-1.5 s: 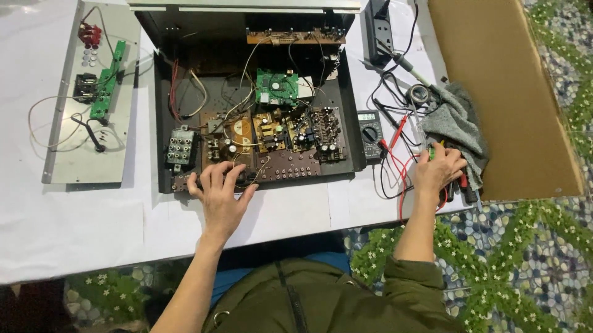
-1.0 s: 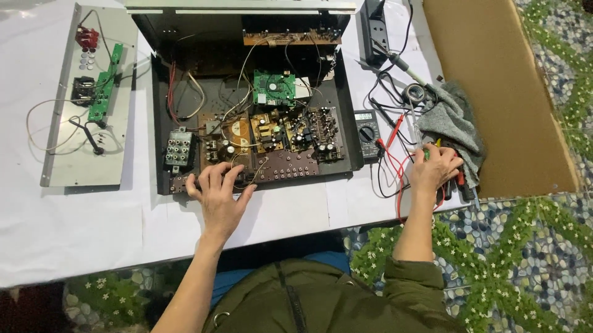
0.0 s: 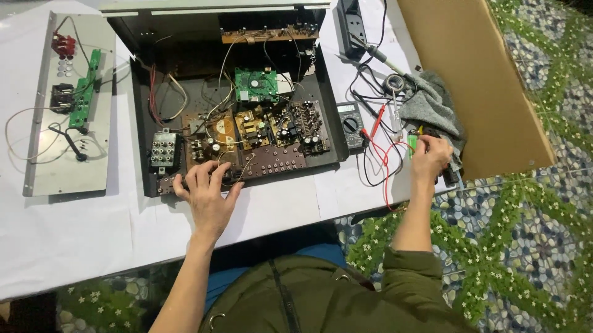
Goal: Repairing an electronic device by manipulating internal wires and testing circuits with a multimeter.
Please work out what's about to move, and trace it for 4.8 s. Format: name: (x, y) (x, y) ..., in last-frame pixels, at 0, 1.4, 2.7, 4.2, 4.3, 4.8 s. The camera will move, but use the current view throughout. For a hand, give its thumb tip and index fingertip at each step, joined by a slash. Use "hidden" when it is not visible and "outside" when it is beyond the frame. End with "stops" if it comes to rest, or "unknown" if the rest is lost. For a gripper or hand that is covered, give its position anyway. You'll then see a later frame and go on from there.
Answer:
left hand: (239, 182)/(227, 166) (231, 178)/(216, 164) (209, 132)/(195, 121) (192, 120)/(194, 119) (194, 120)/(194, 120) (208, 121)/(204, 120)
right hand: (418, 139)/(419, 138) (371, 133)/(371, 131) (223, 142)/(225, 142) (218, 123)/(215, 120) (218, 124)/(216, 121) (217, 119)/(220, 117)

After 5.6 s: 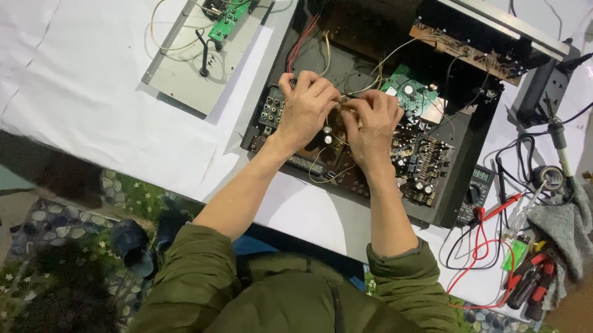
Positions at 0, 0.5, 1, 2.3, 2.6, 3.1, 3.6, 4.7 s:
thin cream and black internal wires: (344, 98) (341, 95) (341, 98) (322, 90) stops
left hand: (338, 99)/(335, 100) (330, 96)/(328, 94) (333, 101)/(330, 101) (305, 80)/(306, 68) (308, 77)/(309, 59) (304, 72)/(304, 63) (295, 74)/(305, 68) (304, 67)/(305, 58)
right hand: (344, 108)/(352, 110) (356, 103)/(355, 107) (340, 105)/(345, 104) (324, 106)/(325, 107) (322, 109)/(323, 109) (325, 107)/(325, 104) (325, 110)/(325, 104) (331, 102)/(331, 108)

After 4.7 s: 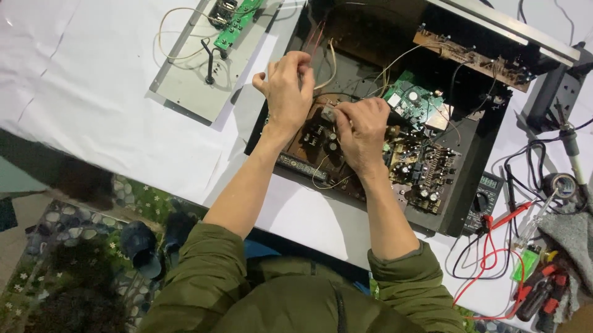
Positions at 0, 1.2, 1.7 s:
thin cream and black internal wires: (328, 93) (340, 102) (345, 100)
small metal razor blade: (328, 114) (344, 108) (359, 103)
left hand: (309, 74)/(309, 66) (339, 100)/(331, 100) (339, 105)/(334, 99)
right hand: (334, 109)/(335, 115) (341, 110)/(345, 103) (357, 101)/(358, 101)

